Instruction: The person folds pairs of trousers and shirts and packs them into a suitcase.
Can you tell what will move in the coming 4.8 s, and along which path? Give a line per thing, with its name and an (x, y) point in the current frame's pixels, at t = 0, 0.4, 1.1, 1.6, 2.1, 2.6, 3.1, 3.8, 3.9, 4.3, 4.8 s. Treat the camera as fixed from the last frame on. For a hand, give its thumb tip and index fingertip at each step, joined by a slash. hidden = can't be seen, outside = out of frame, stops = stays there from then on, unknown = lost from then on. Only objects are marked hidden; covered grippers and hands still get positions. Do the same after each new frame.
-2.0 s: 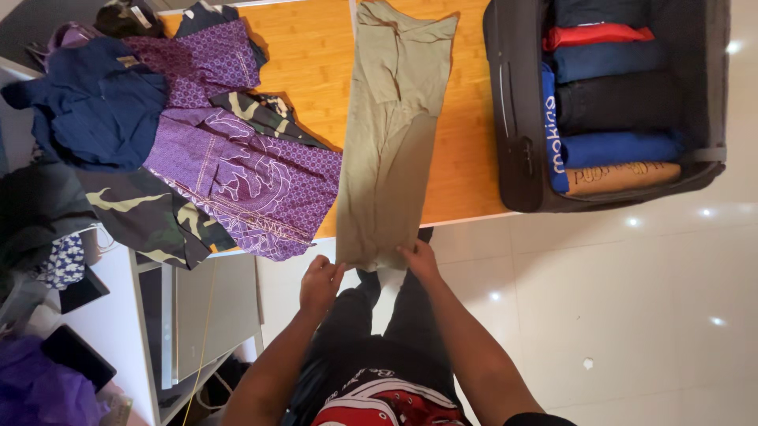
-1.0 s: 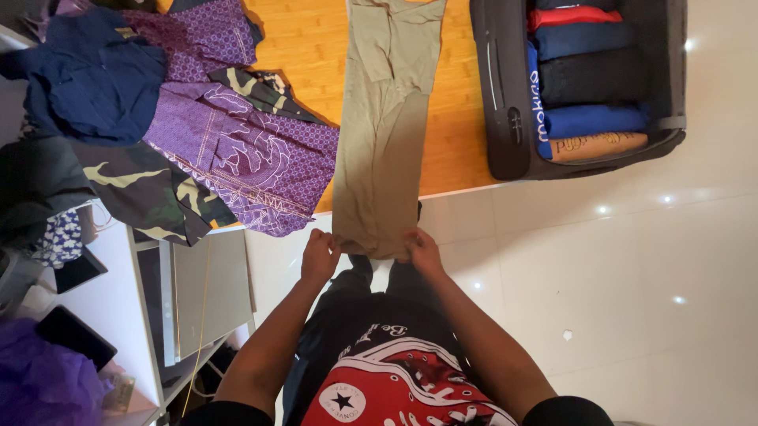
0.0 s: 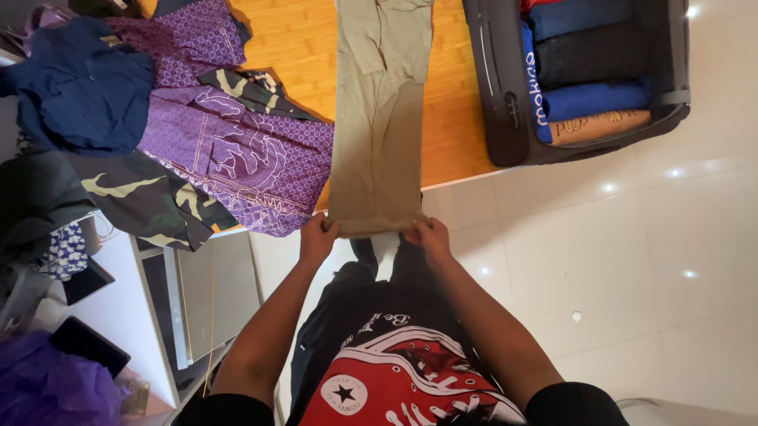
khaki T-shirt: (380, 114) (383, 107) (381, 105) (382, 108) (379, 102) (380, 108) (386, 109) (387, 104) (387, 103) (392, 98) (399, 105)
left hand: (338, 224)/(329, 225) (335, 214)/(331, 208) (336, 210)/(327, 216) (368, 228)/(369, 203) (367, 204)/(366, 200) (364, 209)/(367, 197) (374, 205)/(380, 190) (377, 180)/(379, 173) (381, 174)/(382, 165) (383, 166)/(383, 156) (391, 167)/(392, 143)
right hand: (415, 222)/(417, 221) (419, 219)/(420, 214) (419, 216)/(417, 218) (417, 214)/(427, 209) (390, 224)/(392, 196) (394, 204)/(392, 195) (398, 201)/(394, 188) (402, 189)/(396, 168) (405, 193)/(395, 171) (413, 161)/(406, 145) (422, 161)/(410, 149)

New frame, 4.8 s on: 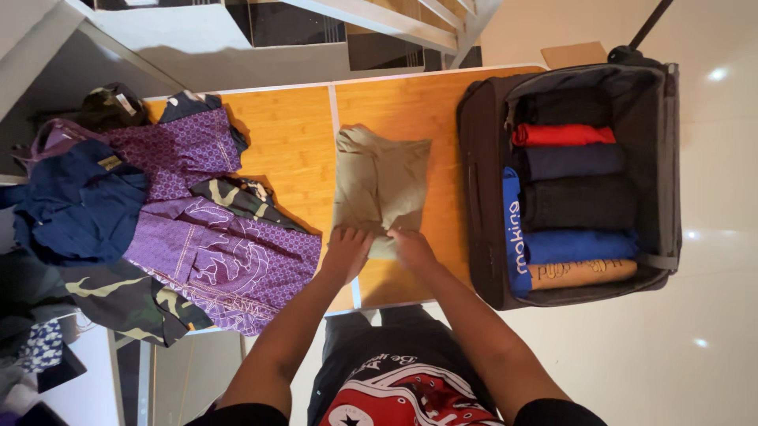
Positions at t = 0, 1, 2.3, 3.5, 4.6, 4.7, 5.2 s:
khaki T-shirt: (380, 195) (372, 200) (380, 230) (575, 172) (562, 137) (569, 136) (571, 127)
left hand: (367, 258)/(370, 235) (380, 229)/(371, 222) (371, 236)/(352, 216) (537, 170)/(548, 151) (536, 170)/(540, 138) (530, 171)/(537, 139) (331, 232)/(313, 204)
right hand: (400, 247)/(390, 234) (399, 247)/(395, 226) (392, 233)/(403, 211) (596, 166)/(618, 148) (558, 157)/(576, 132) (563, 158)/(583, 133) (402, 198)/(393, 182)

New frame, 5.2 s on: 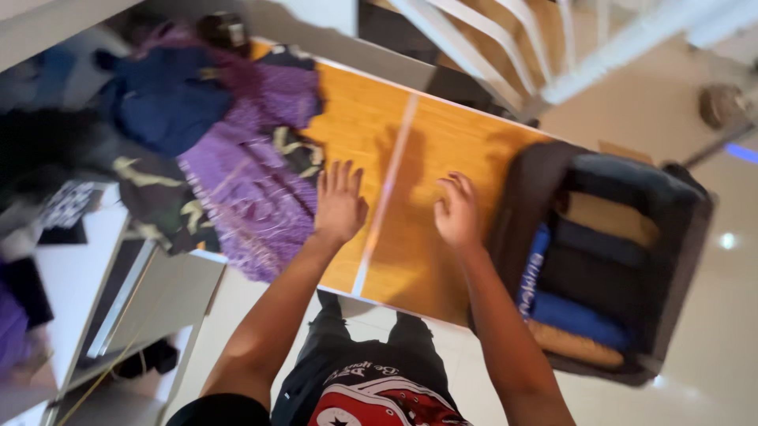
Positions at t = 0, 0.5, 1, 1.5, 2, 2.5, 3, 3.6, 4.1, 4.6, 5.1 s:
navy T-shirt with gold emblem: (169, 97) (169, 97) (175, 61) (194, 115) (370, 211) (398, 184) (422, 229) (422, 248) (386, 213) (378, 266) (414, 158)
left hand: (365, 202)/(361, 168) (277, 222)/(258, 189) (244, 228)/(228, 204) (292, 190)/(276, 139) (406, 198)/(417, 197) (316, 103)/(333, 92) (413, 161)/(399, 126) (419, 232)/(451, 220) (266, 126)/(274, 110) (204, 103)/(195, 101) (414, 19)/outside
right hand: (444, 201)/(444, 183) (281, 146)/(264, 113) (243, 98)/(236, 82) (342, 177)/(333, 167) (406, 233)/(424, 191) (515, 218)/(514, 209) (501, 213)/(487, 210) (439, 221)/(453, 201) (529, 296)/(548, 287) outside/(627, 395) (577, 145)/(586, 137)

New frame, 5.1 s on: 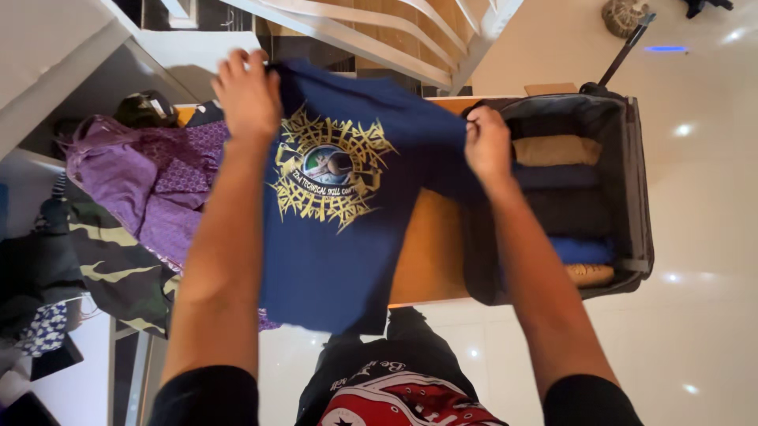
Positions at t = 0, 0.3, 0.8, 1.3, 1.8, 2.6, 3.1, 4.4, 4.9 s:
navy T-shirt with gold emblem: (338, 195) (330, 191) (322, 191) (321, 193) (310, 193) (290, 201) (295, 195) (286, 191) (312, 196)
left hand: (283, 82)/(269, 62) (365, 216)/(363, 192) (400, 294)/(402, 273) (401, 279)/(401, 271) (372, 272)/(370, 265) (327, 292)/(325, 278) (327, 319)/(328, 310) (299, 307)/(281, 295) (383, 291)/(362, 262)
right hand: (469, 128)/(472, 119) (442, 179)/(438, 160) (430, 187)/(420, 169) (434, 141)/(439, 128) (410, 123)/(412, 119) (363, 131)/(362, 117) (386, 119)/(388, 105) (377, 144)/(376, 114) (374, 175)/(365, 154)

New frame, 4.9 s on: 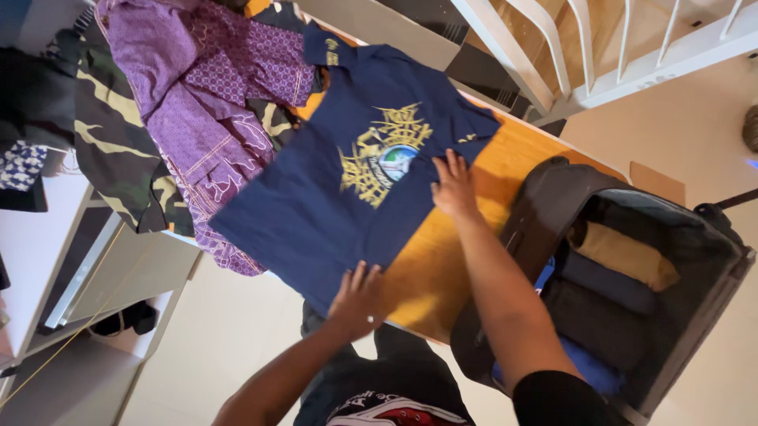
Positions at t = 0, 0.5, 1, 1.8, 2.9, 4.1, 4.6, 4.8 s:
navy T-shirt with gold emblem: (361, 180) (390, 201) (399, 184) (404, 207) (424, 214) (431, 217) (429, 215) (429, 211)
left hand: (386, 318)/(379, 276) (343, 266)/(340, 243) (290, 261)/(283, 252) (314, 298)/(312, 289) (352, 326)/(357, 318) (348, 292)/(340, 285) (326, 293)/(345, 290) (342, 290)/(339, 283)
right hand: (432, 185)/(436, 160) (426, 166)/(426, 149) (340, 124)/(338, 103) (454, 133)/(448, 129) (508, 172)/(516, 164) (401, 315)/(408, 316) (408, 332)/(406, 316) (410, 325)/(409, 314)

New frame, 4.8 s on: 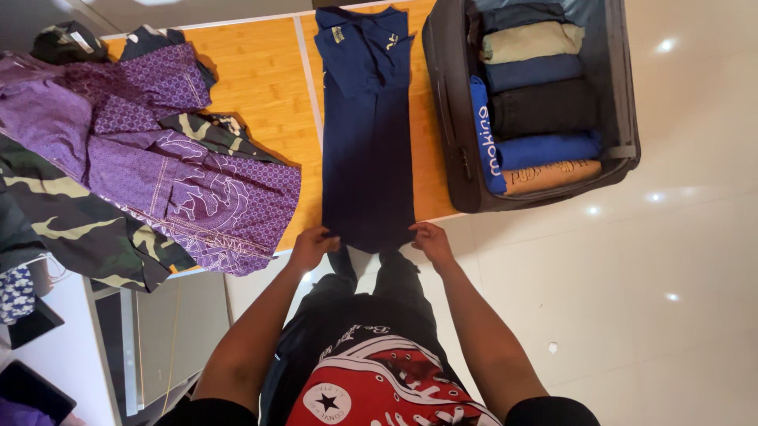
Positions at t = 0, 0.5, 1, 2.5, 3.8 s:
left hand: (336, 240)/(332, 236) (344, 223)/(334, 211) (359, 225)/(361, 221) (364, 207)/(361, 202) (375, 201)/(374, 183)
right hand: (415, 238)/(409, 229) (412, 226)/(417, 225) (414, 224)/(422, 219) (386, 215)/(383, 194) (400, 196)/(393, 180)

